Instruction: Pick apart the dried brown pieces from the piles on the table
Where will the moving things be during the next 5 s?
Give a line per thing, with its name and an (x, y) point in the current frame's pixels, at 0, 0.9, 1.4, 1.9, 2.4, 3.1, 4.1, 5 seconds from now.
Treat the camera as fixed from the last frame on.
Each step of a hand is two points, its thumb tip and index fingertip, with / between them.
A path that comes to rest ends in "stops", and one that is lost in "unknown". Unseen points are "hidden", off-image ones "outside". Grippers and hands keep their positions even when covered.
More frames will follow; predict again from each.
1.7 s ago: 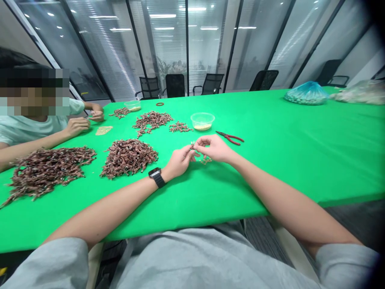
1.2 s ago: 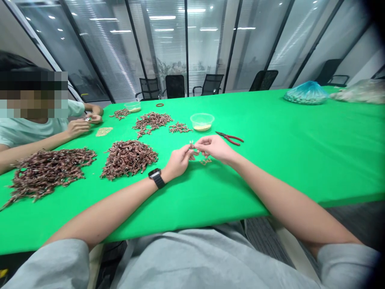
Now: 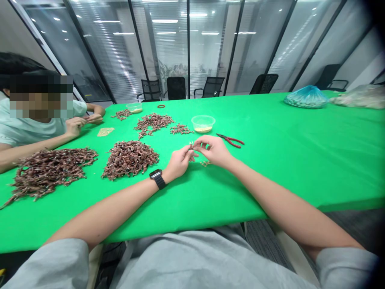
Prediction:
left hand: (194, 151)/(197, 151) (195, 154)/(197, 155) (194, 151)/(196, 153) (195, 153)/(197, 157) (195, 155)/(197, 157) (195, 153)/(195, 161) (195, 151)/(195, 157) (192, 153)/(195, 154)
right hand: (194, 148)/(193, 148) (196, 149)/(195, 151) (195, 150)/(195, 152) (195, 153)/(197, 159) (196, 152)/(200, 156) (195, 155)/(198, 160) (194, 151)/(194, 152) (191, 148)/(193, 152)

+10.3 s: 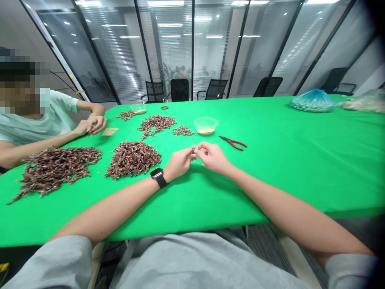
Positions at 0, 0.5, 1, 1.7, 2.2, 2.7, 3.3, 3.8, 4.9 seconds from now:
small dried brown piece: (193, 149) (193, 149) (194, 149) (193, 149) (193, 150) (193, 151) (194, 152) (194, 152) (116, 136)
left hand: (194, 156)/(196, 156) (193, 154)/(196, 153) (195, 155)/(198, 154) (194, 156)/(197, 157) (193, 156)/(198, 155) (193, 157)/(197, 157) (192, 157)/(196, 159) (198, 157)/(196, 158) (117, 134)/(116, 132)

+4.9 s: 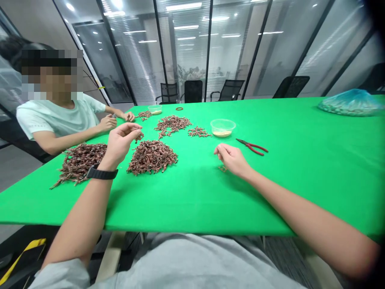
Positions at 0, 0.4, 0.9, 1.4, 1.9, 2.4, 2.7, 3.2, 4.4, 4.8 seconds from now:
small dried brown piece: (141, 134) (141, 140) (141, 143) (139, 142) (138, 141) (139, 144) (140, 144) (145, 146) hidden hidden
left hand: (142, 132)/(141, 130) (142, 140)/(140, 138) (144, 145)/(140, 142) (142, 143)/(137, 143) (139, 142)/(131, 144) (142, 144)/(134, 147) (143, 145)/(135, 147) (146, 147)/(136, 148) (142, 143)/(133, 150) (134, 131)/(132, 142)
right hand: (217, 146)/(216, 156) (216, 148)/(215, 159) (214, 150)/(214, 160) stops

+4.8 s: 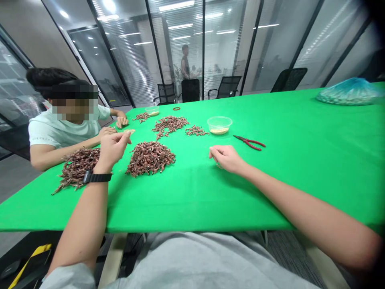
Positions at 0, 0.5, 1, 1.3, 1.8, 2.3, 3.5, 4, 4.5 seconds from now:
small heap of dried brown pieces: (196, 131) (196, 131) (197, 132) (200, 132) (203, 142) (199, 155) (193, 151) stops
left hand: (129, 134)/(128, 144) (201, 143)/(200, 142) (203, 124)/(192, 120) (206, 128)/(198, 125) (210, 142)/(206, 140) (200, 156)/(204, 150) (202, 161)/(201, 160) (200, 159)/(203, 160) (204, 166)/(206, 163)
right hand: (210, 149)/(211, 160) (213, 164)/(213, 156) (212, 153)/(211, 152) (211, 152)/(210, 153) (215, 151)/(213, 152) (218, 158)/(215, 156) (222, 162)/(216, 160) (225, 161)/(215, 157) (212, 166)/(207, 155)

